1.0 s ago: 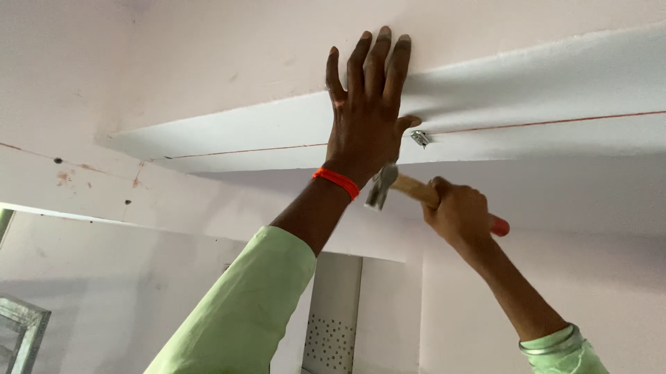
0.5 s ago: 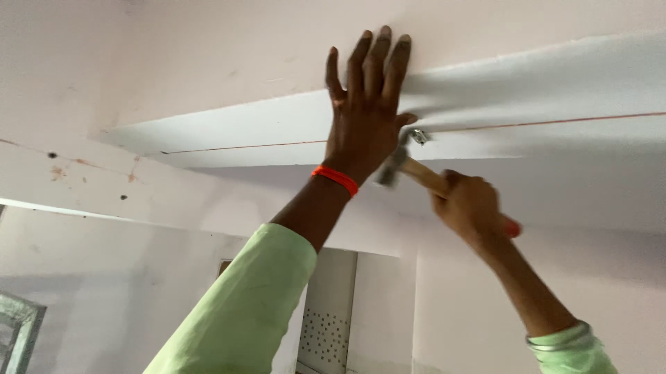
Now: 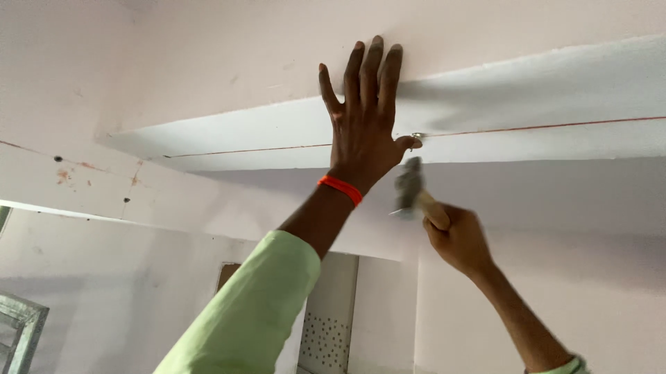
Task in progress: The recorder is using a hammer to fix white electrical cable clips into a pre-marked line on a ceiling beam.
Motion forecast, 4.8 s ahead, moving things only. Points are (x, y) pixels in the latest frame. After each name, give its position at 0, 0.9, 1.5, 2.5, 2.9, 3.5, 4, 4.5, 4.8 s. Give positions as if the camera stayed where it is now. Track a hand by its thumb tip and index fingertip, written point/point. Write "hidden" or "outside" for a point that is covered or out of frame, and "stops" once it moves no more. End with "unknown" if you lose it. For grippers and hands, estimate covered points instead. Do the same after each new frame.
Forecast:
wooden-handled hammer with red end: (427, 204) (424, 180) (426, 182) (432, 187) (428, 185) (415, 237) (428, 209) stops
left hand: (425, 142)/(396, 47) (405, 126)/(386, 42) (405, 122)/(385, 42) (411, 128)/(386, 37) (412, 127)/(387, 37) (414, 126)/(388, 35) stops
right hand: (426, 218)/(435, 223) (434, 187)/(397, 211) (433, 187)/(398, 210) (439, 189)/(402, 214) (440, 192)/(405, 217) (412, 240)/(426, 242) (429, 210)/(437, 212) (434, 204)/(440, 204) (433, 204)/(441, 205)

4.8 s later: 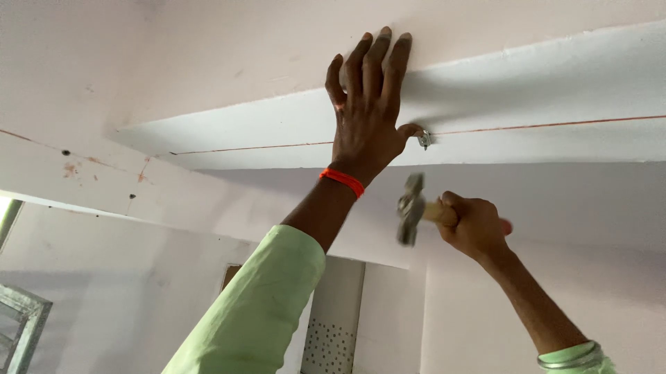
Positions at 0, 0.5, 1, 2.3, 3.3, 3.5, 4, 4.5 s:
wooden-handled hammer with red end: (437, 213) (446, 197) (439, 228) (438, 224) (452, 271) (443, 296) (447, 199) (450, 211)
right hand: (442, 212)/(450, 214) (445, 199)/(454, 202) (448, 209)/(455, 212) (445, 206)/(449, 214) (443, 275)/(442, 287) (432, 277)/(438, 286) (452, 187)/(461, 206) (458, 190)/(465, 210)

